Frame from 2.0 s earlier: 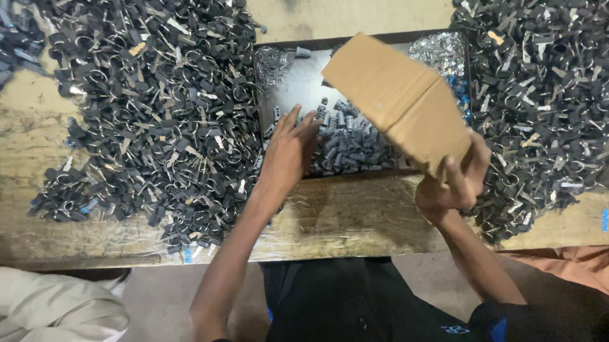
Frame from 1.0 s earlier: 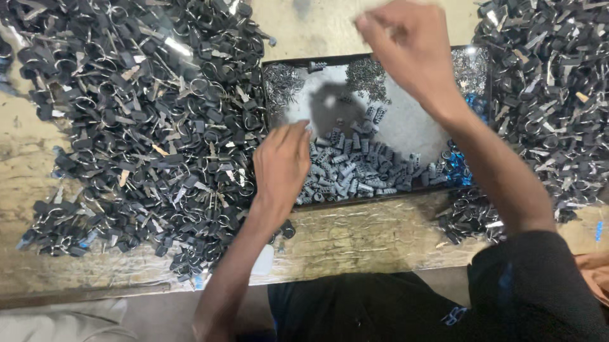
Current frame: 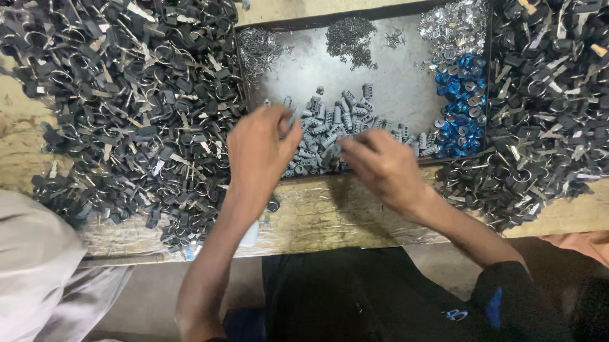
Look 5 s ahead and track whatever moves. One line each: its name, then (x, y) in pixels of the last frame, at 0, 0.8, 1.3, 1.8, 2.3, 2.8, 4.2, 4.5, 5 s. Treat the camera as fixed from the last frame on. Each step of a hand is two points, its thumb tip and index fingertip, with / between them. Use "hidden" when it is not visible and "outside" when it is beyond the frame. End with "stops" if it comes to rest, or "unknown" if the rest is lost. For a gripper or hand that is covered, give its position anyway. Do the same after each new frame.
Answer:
grey lock cylinder: hidden hidden hidden hidden hidden hidden (285, 180) (297, 173) (280, 203)
left hand: (294, 126)/(287, 122) (261, 149)/(259, 141) (338, 132)/(345, 111) (354, 135)/(373, 117) (364, 128)/(393, 104) (377, 140)/(396, 129) (289, 182)/(281, 176) (298, 176)/(290, 169) (317, 205)/(325, 192)
right hand: (342, 156)/(341, 142) (336, 163)/(328, 146) (439, 149)/(442, 136) (385, 160)/(393, 143) (393, 147)/(400, 140) (409, 143)/(417, 122) (375, 102)/(374, 84) (334, 155)/(325, 134) (324, 214)/(319, 196)

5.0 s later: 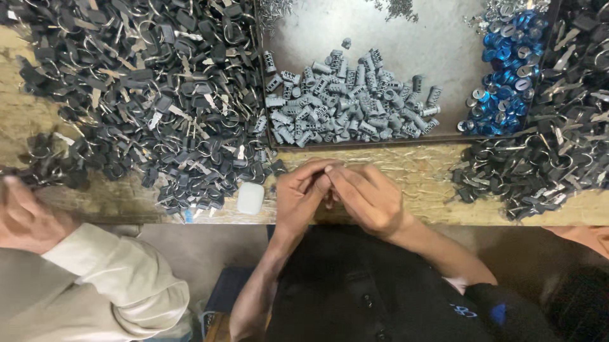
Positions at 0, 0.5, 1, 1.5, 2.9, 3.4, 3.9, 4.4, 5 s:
grey lock cylinder: (287, 171) (268, 200) (315, 197) (362, 193) (379, 204) (377, 200) (375, 197) (373, 193) (364, 222)
left hand: (328, 176)/(337, 162) (275, 200)/(269, 193) (267, 244)/(259, 242) (357, 193)/(366, 200) (379, 203)/(379, 206) (356, 176)/(354, 173) (365, 186)/(363, 183) (368, 187)/(375, 189) (357, 220)/(365, 219)
right hand: (335, 186)/(333, 166) (467, 108)/(473, 96) (453, 31)/(456, 29) (388, 180)/(379, 168) (389, 206)/(387, 204) (450, 33)/(453, 17) (459, 40)/(459, 36) (380, 202)/(389, 198) (372, 231)/(379, 231)

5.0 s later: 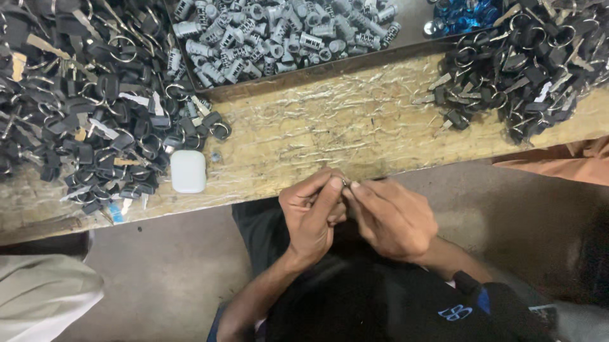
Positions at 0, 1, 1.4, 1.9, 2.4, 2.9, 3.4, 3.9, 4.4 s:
grey lock cylinder: (344, 184) (336, 155) (335, 177) (304, 198) (285, 201) (289, 197) (296, 188) (279, 206) hidden
left hand: (335, 183)/(345, 181) (328, 155)/(337, 157) (314, 176)/(326, 183) (288, 200)/(294, 203) (271, 211)/(273, 208) (280, 204)/(281, 204) (286, 197)/(287, 199) (269, 211)/(267, 210) (274, 204)/(262, 201)
right hand: (354, 190)/(361, 183) outside (345, 176)/(335, 159) (317, 195)/(303, 183) (299, 196)/(282, 185) (301, 196)/(287, 186) (309, 184)/(297, 174) (293, 208)/(276, 195) (294, 188)/(281, 184)

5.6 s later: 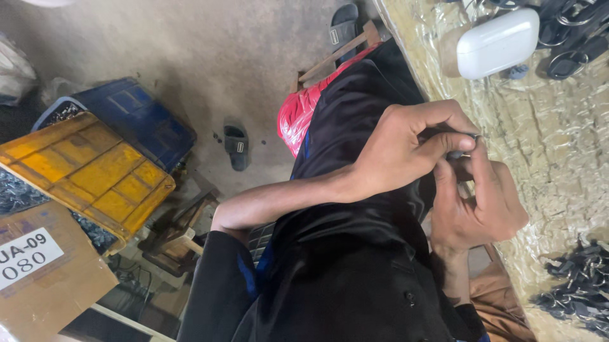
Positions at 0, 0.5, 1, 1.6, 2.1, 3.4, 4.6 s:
grey lock cylinder: (459, 153) (459, 148) (487, 144) (483, 157) (462, 171) (448, 141) (455, 161)
blue metal lock cap: hidden hidden hidden hidden hidden outside (469, 170)
left hand: (466, 140)/(473, 136) (467, 132)/(472, 127) (498, 132)/(502, 134) (478, 158)/(487, 157) (458, 167)/(467, 164) (444, 142)/(452, 136) (463, 162)/(461, 163)
right hand: (443, 158)/(471, 141) (462, 158)/(481, 146) (510, 158)/(507, 143) (591, 249)/(583, 238) outside outside (446, 191)/(485, 191)

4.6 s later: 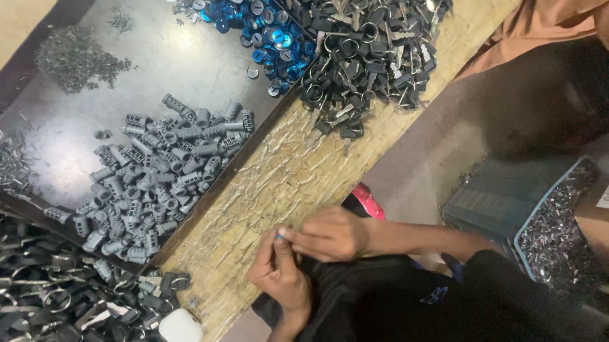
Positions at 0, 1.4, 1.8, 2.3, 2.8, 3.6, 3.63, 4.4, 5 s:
grey lock cylinder: (281, 236) (259, 258) (260, 256) (261, 252) (261, 248) (268, 208) (270, 207) (261, 208) (261, 208)
blue metal lock cap: (283, 231) (263, 255) (265, 252) (269, 247) (272, 242) (269, 200) (271, 198) (262, 199) (262, 199)
pair of black-headed keys on a ring: hidden (266, 239) (275, 210) (251, 198) (295, 237) (264, 182) (264, 181) (257, 182) (257, 182)
left hand: (279, 231)/(283, 223) (271, 246)/(273, 237) (285, 224)/(285, 216) (284, 204)/(287, 203) (276, 222)/(290, 237) (291, 211)/(277, 213) (289, 215)/(277, 215) (272, 208)/(282, 206) (270, 207)/(276, 199)
right hand: (302, 247)/(291, 231) (295, 237)/(290, 227) (300, 216)/(298, 211) (296, 202)/(285, 190) (309, 215)/(336, 221) (223, 20)/(228, 12) (219, 20)/(227, 11) (247, 129)/(240, 123) (205, 50)/(198, 49)

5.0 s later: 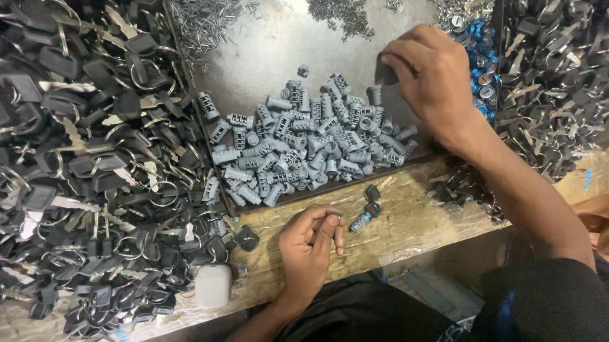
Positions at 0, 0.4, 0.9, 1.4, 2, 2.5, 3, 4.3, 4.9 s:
left hand: (334, 218)/(339, 213) (336, 223)/(340, 223) (344, 236)/(349, 235) (351, 239)/(349, 236) (335, 228)/(336, 229) (331, 225)/(331, 224) (321, 214)/(322, 213) (347, 238)/(354, 235) (342, 234)/(348, 234)
right hand: (391, 59)/(387, 54) (421, 160)/(413, 161) (367, 235)/(359, 236) (362, 235)/(355, 227) (402, 128)/(401, 124) (411, 43)/(412, 39) (396, 27)/(397, 21) (356, 245)/(369, 241) (359, 244)/(359, 231)

